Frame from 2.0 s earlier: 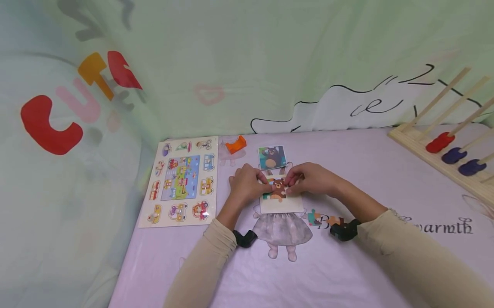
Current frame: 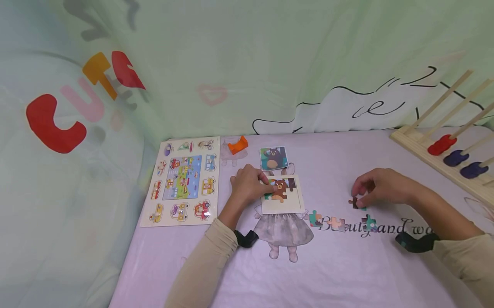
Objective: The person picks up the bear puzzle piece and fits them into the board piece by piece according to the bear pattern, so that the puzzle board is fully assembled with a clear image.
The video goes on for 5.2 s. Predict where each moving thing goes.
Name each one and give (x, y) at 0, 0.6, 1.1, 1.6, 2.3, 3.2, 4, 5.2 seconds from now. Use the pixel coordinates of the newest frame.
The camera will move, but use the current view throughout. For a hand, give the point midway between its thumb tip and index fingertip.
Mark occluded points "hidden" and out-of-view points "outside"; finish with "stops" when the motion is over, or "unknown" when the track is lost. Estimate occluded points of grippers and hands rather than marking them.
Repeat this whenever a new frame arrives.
dark brown and teal puzzle piece: (357, 203) (357, 204) (339, 193) (304, 188) (293, 194) stops
left hand: (283, 188) (283, 188) (283, 188) (284, 188) (283, 188) (293, 189) (285, 189) (277, 188)
right hand: (364, 201) (364, 202) (352, 193) (315, 186) (304, 190) (309, 189) (311, 192) (327, 215)

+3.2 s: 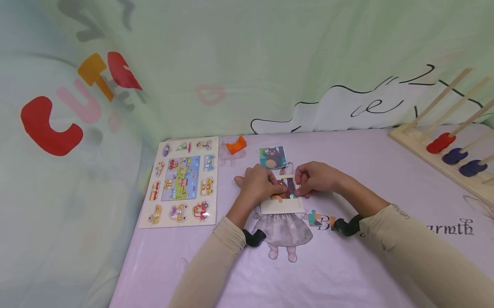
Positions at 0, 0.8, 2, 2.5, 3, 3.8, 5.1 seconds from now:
teal and tan corner puzzle piece: (315, 218) (315, 218) (314, 217) (300, 210) (272, 199) (269, 202) (270, 205)
left hand: (292, 189) (283, 189) (276, 187) (276, 187) (276, 187) (276, 187) (277, 192)
right hand: (308, 189) (310, 191) (326, 215) (313, 205) (287, 196) (281, 198) (287, 199)

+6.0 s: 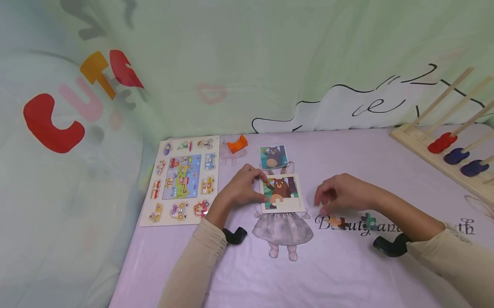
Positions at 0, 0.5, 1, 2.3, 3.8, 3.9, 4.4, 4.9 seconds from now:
tan and brown bear belly puzzle piece: (337, 222) (337, 222) (335, 221) (316, 206) (282, 202) stops
right hand: (329, 210) (342, 220) (343, 222) (323, 204) (297, 199) stops

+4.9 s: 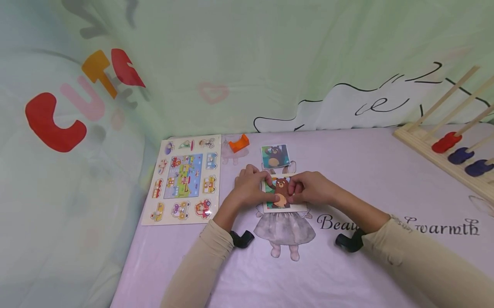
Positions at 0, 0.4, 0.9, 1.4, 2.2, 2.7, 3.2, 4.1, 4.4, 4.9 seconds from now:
teal and purple corner puzzle piece: (372, 222) (372, 222) (372, 222) (372, 222) (372, 222) (372, 222) (370, 221) (364, 207) (363, 207) (351, 203)
right hand: (302, 197) (302, 198) (303, 198) (302, 198) (330, 199) (366, 208) (373, 208) (372, 206) (373, 204) (359, 198)

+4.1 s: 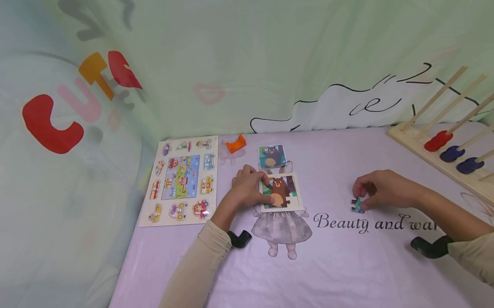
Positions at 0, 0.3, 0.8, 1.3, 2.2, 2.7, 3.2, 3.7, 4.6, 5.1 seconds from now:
teal and purple corner puzzle piece: (359, 205) (359, 205) (346, 201) (315, 197) (294, 199) stops
left hand: (282, 194) (282, 194) (282, 194) (282, 194) (282, 193) (282, 193) (282, 193) (286, 195) (292, 194) (292, 194)
right hand: (367, 204) (368, 202) (355, 196) (326, 192) (306, 193) (305, 194) (304, 195) (307, 195) stops

